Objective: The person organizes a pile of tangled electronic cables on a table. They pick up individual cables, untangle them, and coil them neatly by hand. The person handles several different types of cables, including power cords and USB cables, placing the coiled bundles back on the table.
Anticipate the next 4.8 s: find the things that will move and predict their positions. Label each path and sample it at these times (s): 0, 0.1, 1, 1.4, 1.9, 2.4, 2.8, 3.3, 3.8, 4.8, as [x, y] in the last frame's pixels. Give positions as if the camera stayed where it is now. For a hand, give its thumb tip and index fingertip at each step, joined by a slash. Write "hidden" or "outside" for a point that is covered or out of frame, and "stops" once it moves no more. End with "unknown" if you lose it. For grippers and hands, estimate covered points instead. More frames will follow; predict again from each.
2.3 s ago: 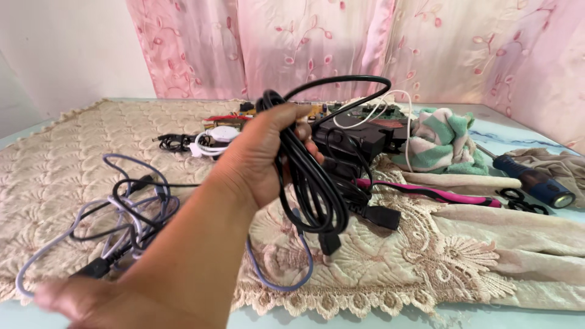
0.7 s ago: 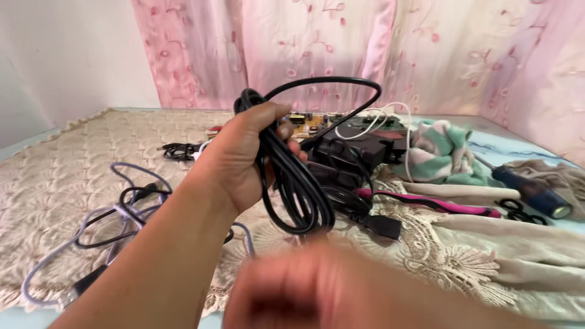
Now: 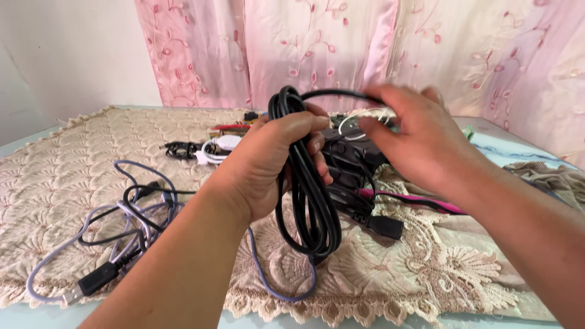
thick black HDMI cable: [306, 174] [305, 167] [303, 145] [281, 142] [299, 183] [311, 176] [326, 169] [325, 165] [324, 158] [317, 181]
left hand: [320, 117]/[321, 118] [306, 98]/[310, 124] [295, 80]/[289, 94] [303, 115]/[296, 125] [298, 152]/[298, 160] [301, 136]/[323, 137] [340, 128]/[345, 122] [351, 133]/[364, 123] [333, 118]/[348, 119] [328, 238]/[299, 215]
right hand: [364, 122]/[366, 96] [367, 129]/[357, 122] [301, 203]/[305, 188] [298, 211]/[293, 181] [347, 177]/[354, 186] [363, 170]/[360, 142] [365, 168]/[349, 131] [324, 203]/[325, 164] [338, 211]/[334, 197] [349, 190]/[334, 160]

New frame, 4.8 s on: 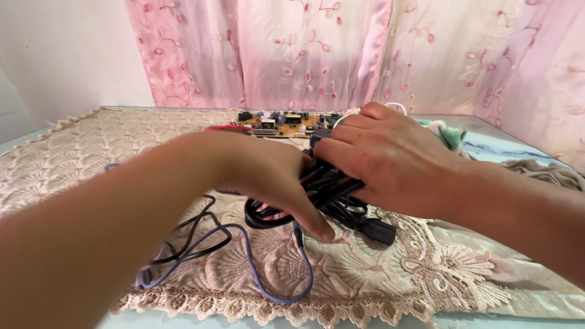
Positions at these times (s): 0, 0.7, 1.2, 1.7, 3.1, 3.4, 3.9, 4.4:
thick black HDMI cable: [313, 183] [312, 173] [332, 186] [337, 183] [320, 175] [321, 168] [325, 159] [314, 163]
black elastic hair tie: hidden hidden hidden hidden [525, 218] [492, 207] [391, 172] [335, 193]
left hand: [324, 242]/[294, 218] [323, 212]/[323, 208] [353, 211]/[356, 216] [371, 211]/[356, 230] [333, 176]/[331, 211] [336, 170]/[334, 204] [343, 152]/[353, 187] [334, 160]/[340, 194]
right hand: [345, 191]/[330, 161] [335, 134]/[336, 122] [329, 127]/[315, 134] [322, 101]/[319, 124] [544, 218]/[540, 213] [537, 184]/[539, 183] [399, 170]/[409, 165] [332, 194]/[343, 194]

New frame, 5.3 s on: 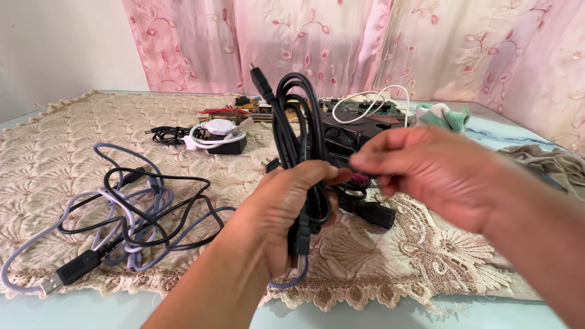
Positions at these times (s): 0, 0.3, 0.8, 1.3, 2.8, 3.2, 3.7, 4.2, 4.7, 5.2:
thick black HDMI cable: [302, 154] [304, 155] [304, 150] [294, 160] [353, 130] [326, 113] [333, 125] [297, 119] [296, 128] [301, 130]
black elastic hair tie: [347, 170] [334, 173] [347, 189] [379, 159] [383, 100] [325, 87] [330, 101] [311, 119] [302, 112] [300, 123]
left hand: [331, 165]/[340, 179] [331, 171]/[333, 185] [327, 172]/[331, 187] [311, 196]/[307, 203] [364, 170]/[361, 175] [357, 125]/[364, 148] [327, 101]/[348, 121] [315, 110]/[306, 116] [276, 67]/[273, 91] [237, 51]/[249, 89]
right hand: [361, 157]/[366, 162] [347, 167]/[346, 173] [363, 174]/[370, 186] [373, 151]/[353, 152] [373, 105]/[349, 98] [363, 84]/[339, 116] [356, 91]/[338, 106] [326, 156]/[313, 151] [342, 150]/[327, 145] [344, 145]/[330, 139]

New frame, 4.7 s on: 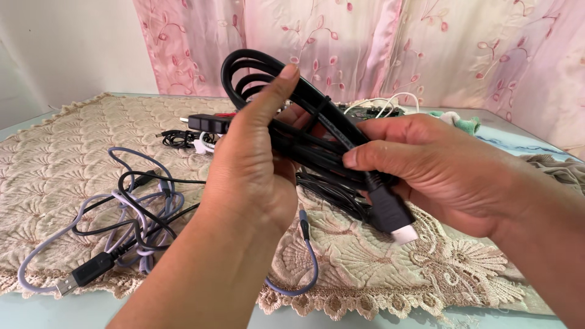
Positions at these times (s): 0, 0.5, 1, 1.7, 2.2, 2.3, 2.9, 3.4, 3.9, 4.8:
thick black HDMI cable: [306, 133] [311, 135] [323, 146] [328, 151] [311, 153] [319, 160] [309, 145] [309, 154] [288, 157] [209, 114]
black elastic hair tie: [313, 117] [310, 127] [321, 141] [317, 141] [294, 147] [295, 147] [303, 150] [314, 151] [293, 157] [214, 115]
left hand: [288, 72]/[284, 95] [249, 55]/[260, 93] [250, 80]/[256, 112] [250, 76]/[272, 118] [233, 74]/[277, 121] [252, 77]/[286, 125] [259, 79]/[269, 107] [271, 96]/[266, 133] [248, 114]/[254, 139] [183, 96]/[186, 112]
right hand: [352, 155]/[336, 150] [354, 150]/[339, 144] [374, 145]/[355, 148] [375, 149]/[347, 158] [344, 141]/[352, 159] [340, 137]/[344, 155] [317, 201]/[327, 170] [335, 208]/[330, 166] [316, 204]/[315, 166] [312, 201]/[307, 167]

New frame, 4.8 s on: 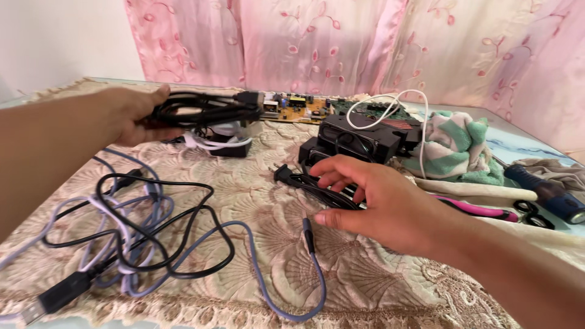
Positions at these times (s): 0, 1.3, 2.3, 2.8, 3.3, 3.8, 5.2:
thick black HDMI cable: [199, 110] [231, 115] [195, 128] stops
black elastic hair tie: [205, 110] hidden [202, 127] stops
left hand: [169, 88]/[173, 106] [219, 158]/[236, 97] [295, 246]/[284, 212] [271, 271]/[269, 254] [248, 254]/[249, 237] [233, 248]/[218, 216] [85, 290]/[84, 253]
right hand: [321, 221]/[314, 178] [316, 223]/[314, 189] [339, 229]/[339, 191] [344, 232]/[346, 198] [353, 236]/[353, 201] [349, 228]/[354, 194] outside/[200, 301]

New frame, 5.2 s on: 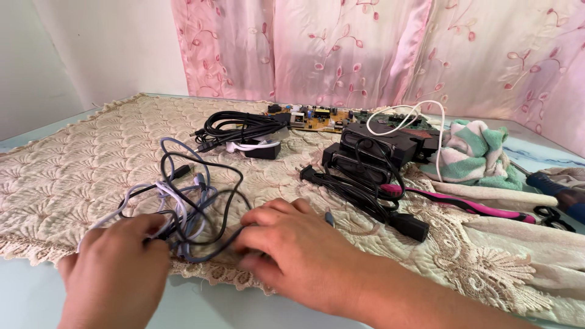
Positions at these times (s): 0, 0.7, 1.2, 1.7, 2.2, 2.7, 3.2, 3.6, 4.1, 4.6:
thin black USB cable: [197, 201] [266, 156] [287, 177] [279, 179] [272, 178] [278, 182] [299, 185] [316, 182] [308, 201] [305, 183]
blue-gray braided cable: [201, 215] [233, 211] [244, 208] [250, 211] [250, 211] [250, 211] [250, 211] [254, 216] [249, 219] [246, 210]
light lavender cable: [160, 203] [221, 190] [225, 191] [214, 201] [214, 201] [214, 201] [214, 201] [228, 190] [252, 174] [237, 197]
left hand: [156, 243]/[154, 218] [196, 182]/[201, 157] [235, 218]/[224, 187] [193, 210]/[174, 195] [206, 196]/[202, 186] [246, 190]/[246, 178] [290, 184]/[277, 140] [255, 227]/[227, 202] [258, 184]/[258, 184] [230, 170]/[226, 171]
right hand: [247, 268]/[241, 250] [331, 155]/[321, 153] [376, 160]/[365, 156] [367, 171]/[360, 170] [334, 194]/[336, 184] [301, 190]/[315, 163] [322, 167]/[326, 168] [362, 124]/[357, 135] [286, 200]/[276, 181] [298, 168]/[305, 161]

